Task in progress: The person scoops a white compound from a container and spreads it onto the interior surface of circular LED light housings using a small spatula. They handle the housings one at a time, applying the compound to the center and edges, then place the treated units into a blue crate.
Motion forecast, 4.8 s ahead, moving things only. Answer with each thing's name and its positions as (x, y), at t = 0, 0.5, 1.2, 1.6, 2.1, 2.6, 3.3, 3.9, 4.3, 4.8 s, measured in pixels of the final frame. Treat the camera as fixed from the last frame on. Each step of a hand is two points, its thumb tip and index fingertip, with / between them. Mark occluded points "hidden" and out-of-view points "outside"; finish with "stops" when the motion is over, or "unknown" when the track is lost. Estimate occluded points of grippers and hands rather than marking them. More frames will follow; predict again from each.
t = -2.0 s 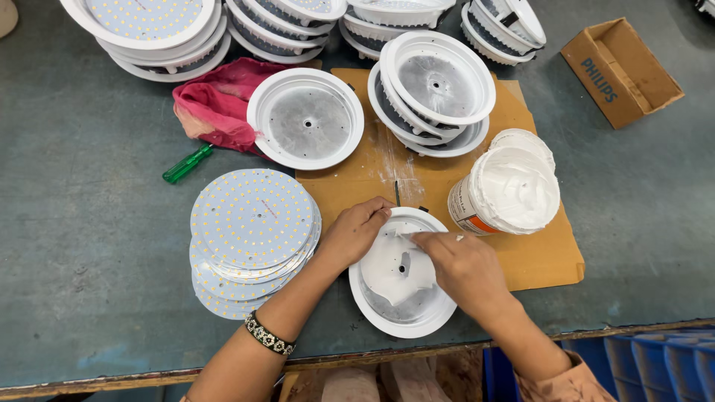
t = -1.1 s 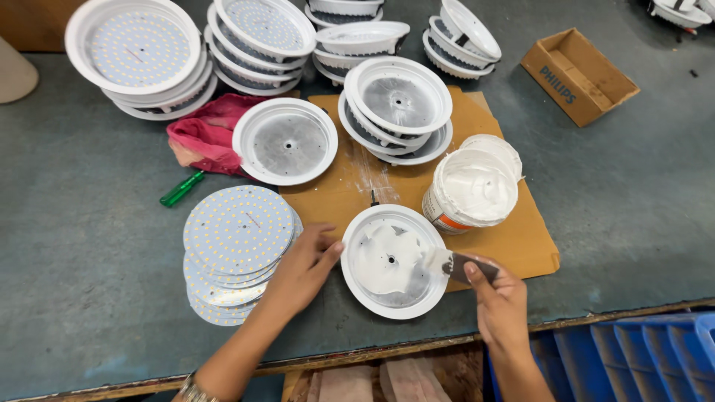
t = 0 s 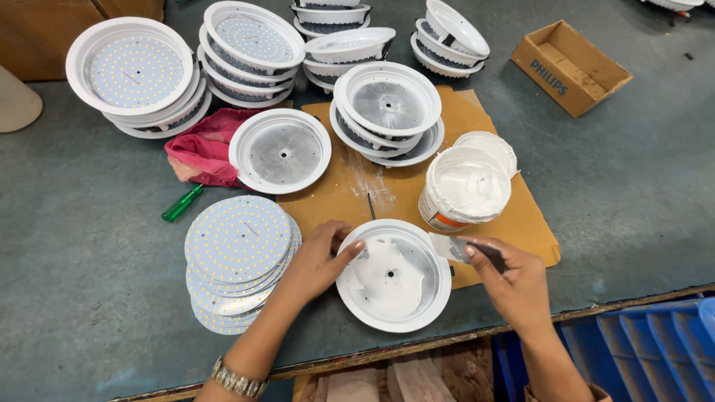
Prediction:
small metal spatula: (465, 251) (437, 276) (429, 268) (416, 277) (498, 289) (478, 287) (467, 175) (487, 188) (395, 238) (418, 289)
round white light housing: (392, 275) (400, 287) stops
round LED board: (238, 238) (238, 238) (238, 238) (238, 238) (238, 238) (237, 235) (299, 207) (374, 224) (367, 226) (361, 224)
left hand: (364, 244)/(349, 229) (387, 252)/(387, 242) (399, 254)/(397, 246) (397, 251)/(400, 245) (327, 233)/(308, 202) (280, 256)/(251, 188) (294, 224)/(279, 147) (322, 203)/(379, 188) (318, 209)/(370, 180) (319, 219)/(356, 176)
right hand: (470, 252)/(464, 239) (442, 286)/(444, 272) (443, 286)/(440, 270) (432, 297)/(419, 279) (512, 288)/(505, 280) (493, 288)/(487, 280) (460, 176)/(459, 169) (488, 181)/(480, 172) (418, 254)/(410, 240) (434, 310)/(423, 295)

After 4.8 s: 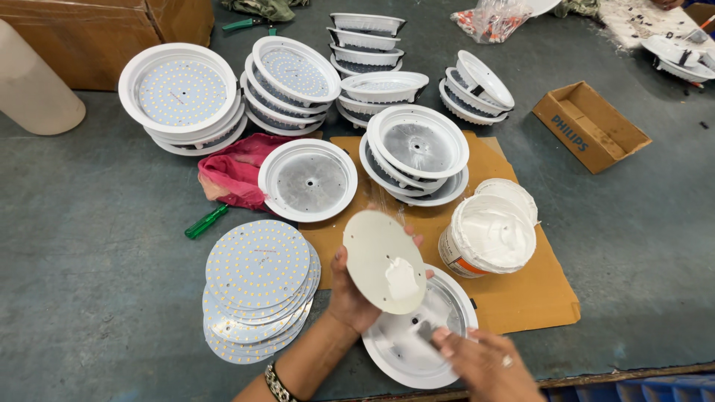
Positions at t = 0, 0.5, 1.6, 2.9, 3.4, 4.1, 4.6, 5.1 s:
small metal spatula: (429, 333) (422, 298) (423, 328) (505, 271) (499, 244) (541, 220) (487, 254) (423, 245)
round LED board: (384, 262) (403, 286) (394, 272) (406, 283) (399, 277) (409, 284) (412, 285) (415, 290)
left hand: (339, 251)/(377, 210) (364, 282)/(407, 223) (355, 253)/(394, 218) (370, 272)/(414, 226) (360, 266)/(398, 219) (371, 261)/(409, 233) (374, 257)/(421, 240) (383, 267)/(427, 237)
right hand: (444, 357)/(434, 340) (453, 319)/(441, 304) (449, 353)/(439, 345) (528, 297)/(524, 277) (497, 245)/(494, 238) (548, 216)/(540, 209) (504, 257)/(494, 245) (445, 262)/(437, 249)

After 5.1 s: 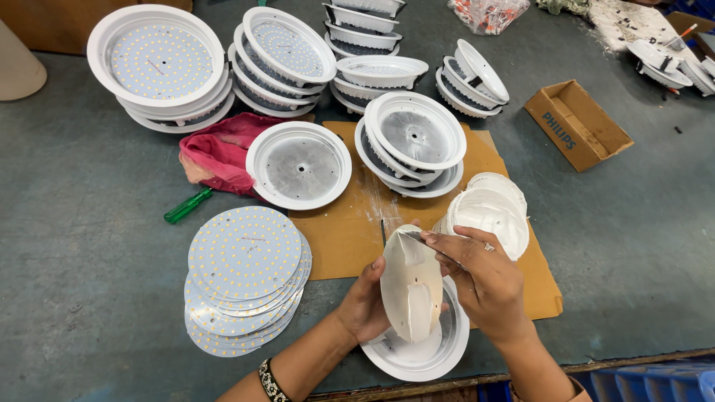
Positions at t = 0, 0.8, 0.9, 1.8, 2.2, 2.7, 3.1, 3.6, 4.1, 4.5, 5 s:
small metal spatula: (417, 237) (425, 267) (424, 269) (451, 255) (444, 255) (461, 264) (444, 257) (436, 282) (460, 305) (428, 272) (422, 280)
left hand: (376, 259)/(419, 229) (366, 248)/(406, 223) (368, 247)/(404, 220) (389, 290)/(401, 216) (414, 324)/(406, 226) (407, 314)/(396, 217) (404, 324)/(395, 223) (397, 315)/(384, 217) (384, 312)/(390, 216) (393, 313)/(398, 218) (388, 305)/(396, 213)
right hand: (438, 254)/(431, 241) (449, 281)/(439, 269) (446, 285)/(439, 272) (459, 257)/(455, 245) (450, 257)/(449, 245) (468, 267)/(466, 253) (445, 261)/(445, 249) (441, 287)/(437, 272) (466, 312)/(462, 296) (442, 283)/(441, 263) (436, 295)/(435, 279)

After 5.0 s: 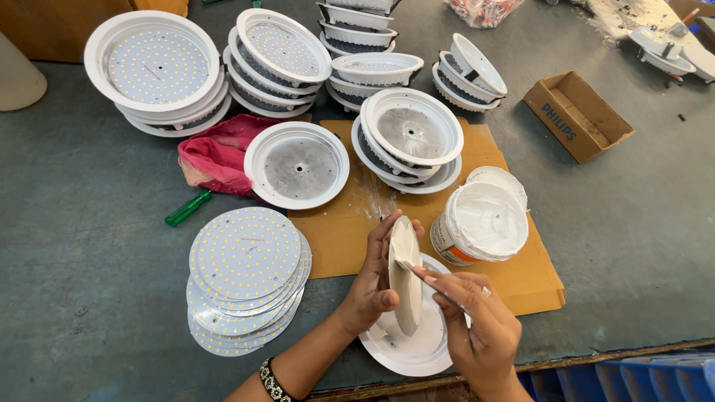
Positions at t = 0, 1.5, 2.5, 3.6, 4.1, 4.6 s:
small metal spatula: (422, 276) (450, 271) (422, 288) (501, 340) (514, 336) (497, 291)
round white light housing: (411, 315) (411, 315) (411, 315) (411, 315) (406, 310) (383, 292)
round LED board: (404, 275) (406, 282) (403, 275) (418, 310) (401, 307) (380, 289)
left hand: (389, 302)/(396, 210) (370, 293)/(410, 215) (371, 288)/(403, 211) (418, 366)/(445, 285) (379, 288)/(369, 240) (333, 263)/(329, 249)
right hand: (437, 290)/(435, 274) (464, 278)/(461, 260) (442, 307)/(440, 289) (507, 346)/(504, 333) (533, 343)/(527, 332) (515, 294)/(507, 271)

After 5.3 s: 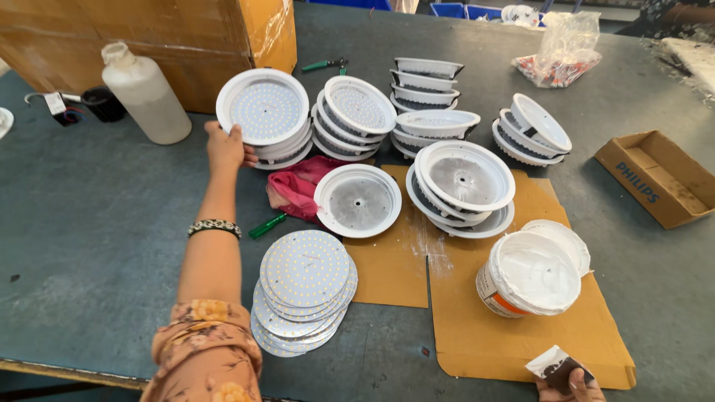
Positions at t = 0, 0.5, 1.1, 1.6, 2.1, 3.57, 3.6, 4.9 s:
small metal spatula: (557, 369) (544, 361) (535, 360) (448, 337) (432, 311) (460, 325) (461, 326) (466, 343)
round white light housing: (357, 201) (356, 199) (424, 324) (439, 339) stops
left hand: (239, 119)/(227, 122) (363, 235)/(364, 218) (426, 393)/(432, 362) (414, 287)/(412, 285) (429, 294)/(434, 289) stops
right hand: (577, 367)/(575, 334) (566, 369)/(562, 353) (558, 364)/(544, 349) (480, 369)/(468, 351) (445, 339)/(432, 321) (479, 356)/(460, 336) (479, 359)/(460, 338) (488, 371)/(469, 346)

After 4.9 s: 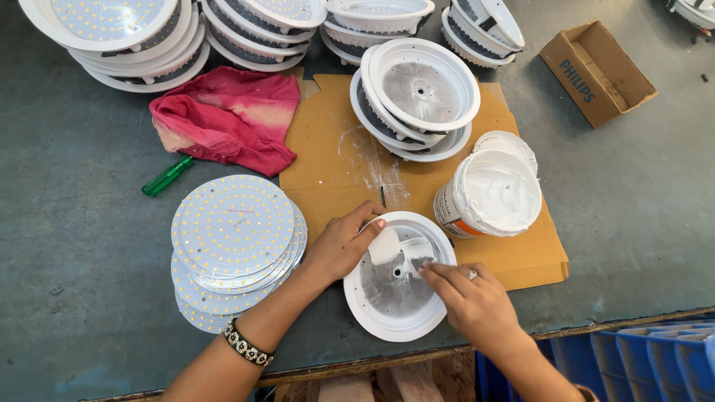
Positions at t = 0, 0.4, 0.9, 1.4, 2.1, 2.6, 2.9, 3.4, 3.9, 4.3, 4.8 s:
small metal spatula: (422, 265) (412, 250) (407, 269) (389, 249) (421, 297) (402, 242) (400, 283) (467, 289) (429, 272) (418, 287) (438, 290)
round white light housing: (399, 276) (399, 273) (405, 272) (408, 270) (405, 269) (399, 269) (404, 270) (393, 269) (402, 294) (406, 302) (403, 308)
left hand: (382, 222)/(382, 218) (382, 221)/(383, 216) (386, 217)/(388, 212) (389, 215)/(392, 209) (386, 215)/(390, 211) (383, 215)/(387, 208) (384, 215)/(388, 211) (352, 244)/(345, 231) (378, 272)/(377, 250) (374, 279)/(374, 260) (372, 278)/(373, 256)
right hand: (443, 286)/(426, 268) (437, 266)/(421, 251) (435, 284)/(416, 270) (412, 265)/(392, 247) (447, 328)/(426, 310) (421, 259)/(405, 244) (421, 304)/(395, 285) (467, 291)/(466, 276) (439, 285)/(437, 273) (423, 307)/(421, 289) (442, 302)/(440, 285)

